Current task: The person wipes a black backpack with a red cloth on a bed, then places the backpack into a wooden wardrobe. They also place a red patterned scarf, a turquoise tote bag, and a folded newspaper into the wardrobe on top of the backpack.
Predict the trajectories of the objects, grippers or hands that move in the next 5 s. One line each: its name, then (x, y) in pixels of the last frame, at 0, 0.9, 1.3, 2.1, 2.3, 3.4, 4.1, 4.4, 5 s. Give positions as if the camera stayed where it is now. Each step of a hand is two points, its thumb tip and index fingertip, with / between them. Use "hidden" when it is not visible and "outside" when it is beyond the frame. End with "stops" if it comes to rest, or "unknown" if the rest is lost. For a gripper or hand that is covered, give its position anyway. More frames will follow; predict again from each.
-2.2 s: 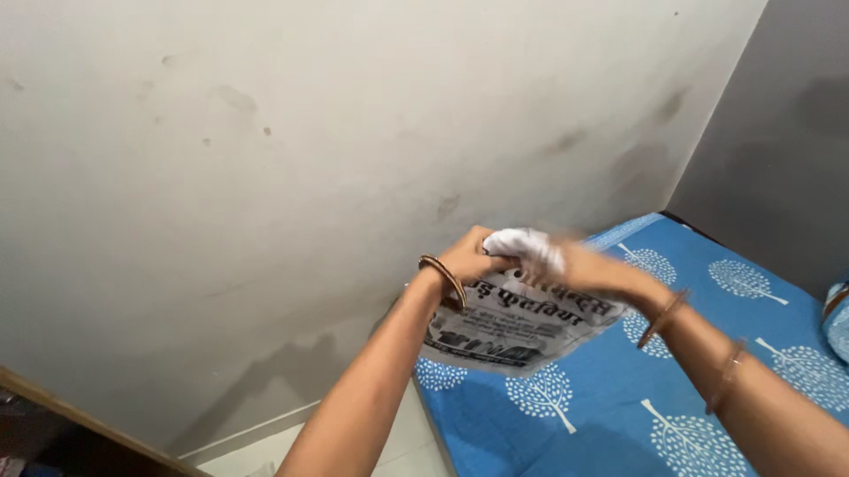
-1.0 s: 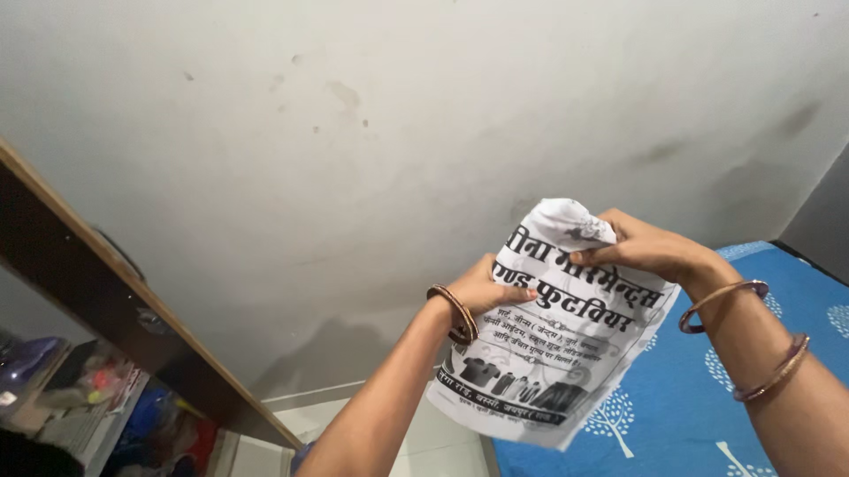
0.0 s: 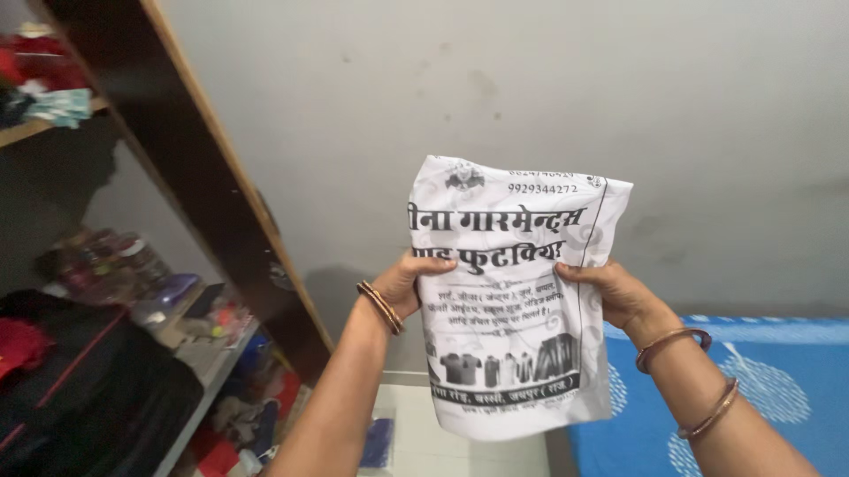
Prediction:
white printed bag with Hindi text: (511, 298) (226, 292) (124, 259) outside outside outside outside outside outside
left hand: (455, 261)/(470, 243) (214, 276)/(236, 261) (98, 280)/(103, 265) outside/(23, 370) outside/(13, 392) outside outside outside outside
right hand: (560, 269)/(546, 254) (314, 232)/(301, 225) (256, 263)/(245, 259) (164, 334)/(152, 323) (129, 349)/(109, 344) (16, 326)/(8, 319) outside outside outside

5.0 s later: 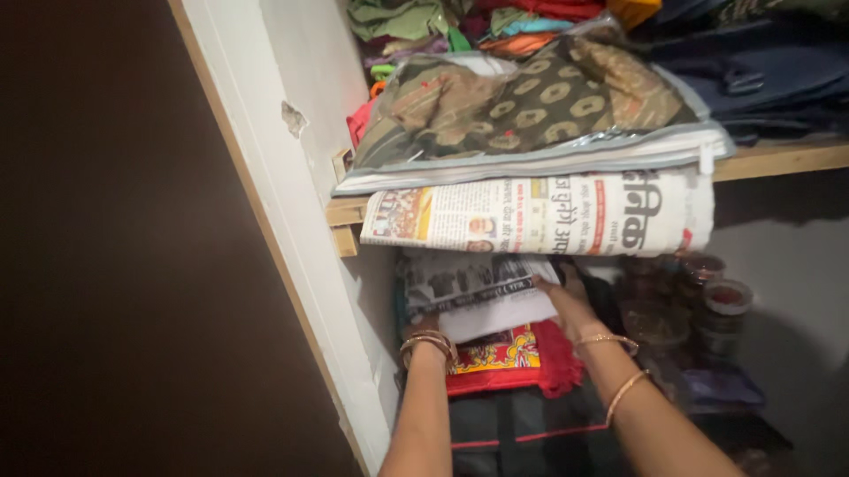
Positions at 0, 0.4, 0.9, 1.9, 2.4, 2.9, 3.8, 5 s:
white printed bag with Hindi text: (478, 285) (572, 263) (545, 268) (527, 241) (551, 245) stops
left hand: (433, 296)/(417, 314) (529, 271)/(499, 254) (513, 257)/(503, 236) (506, 252)/(491, 228) (549, 241)/(529, 224) (572, 331)/(581, 317) (577, 277)/(576, 266) (562, 314)/(561, 270)
right hand: (535, 281)/(551, 264) (632, 296)/(633, 260) (559, 252)/(571, 253) (545, 254)/(543, 230) (568, 279)/(565, 250) (622, 341)/(612, 321) (617, 357)/(609, 316) (604, 300)/(607, 277)

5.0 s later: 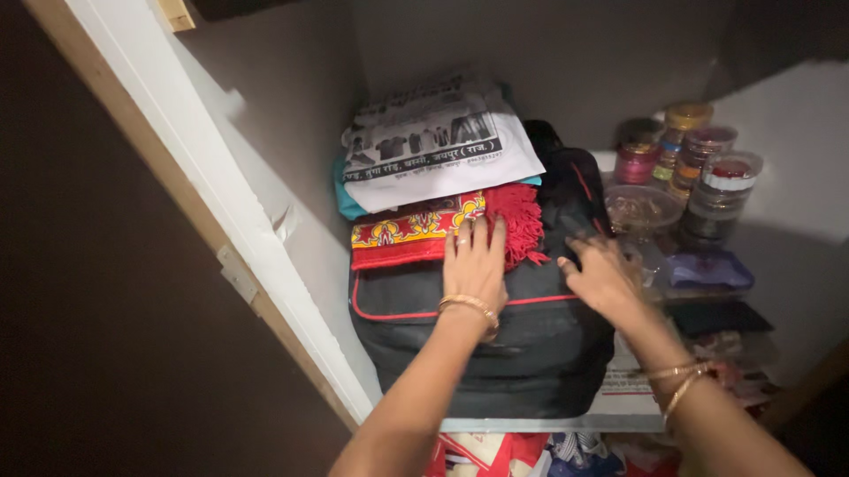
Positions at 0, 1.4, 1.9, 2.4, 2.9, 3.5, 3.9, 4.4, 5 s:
left hand: (494, 275)/(497, 218) (413, 338)/(424, 299) (398, 331)/(392, 290) (387, 333)/(385, 299) (435, 375)/(423, 322) (434, 412)/(429, 349) (453, 424)/(445, 343) (469, 432)/(462, 349) (492, 462)/(467, 369)
right hand: (559, 261)/(570, 233) (559, 358)/(539, 291) (565, 328)/(566, 265) (573, 329)/(570, 270) (583, 364)/(569, 300) (576, 418)/(555, 343) (601, 426)/(578, 333) (613, 476)/(578, 373) (680, 476)/(632, 372)

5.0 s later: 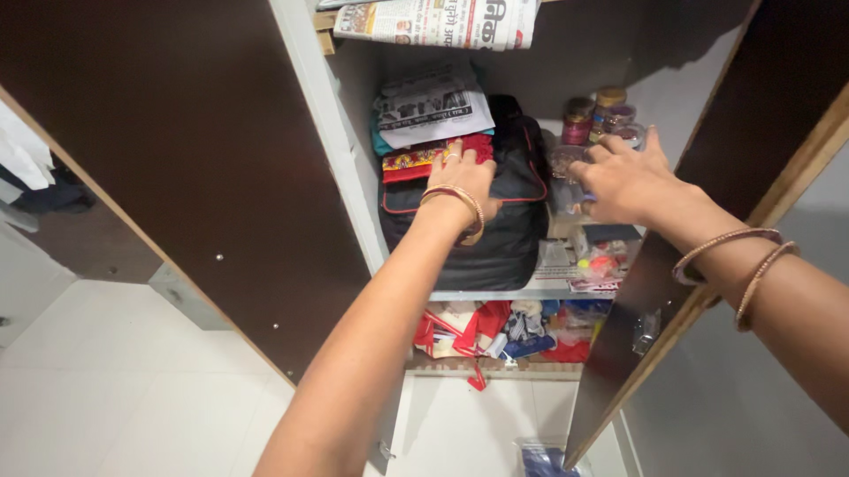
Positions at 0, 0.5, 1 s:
right hand: (588, 211)/(575, 168) (592, 214)/(590, 164) (532, 206)/(543, 160)

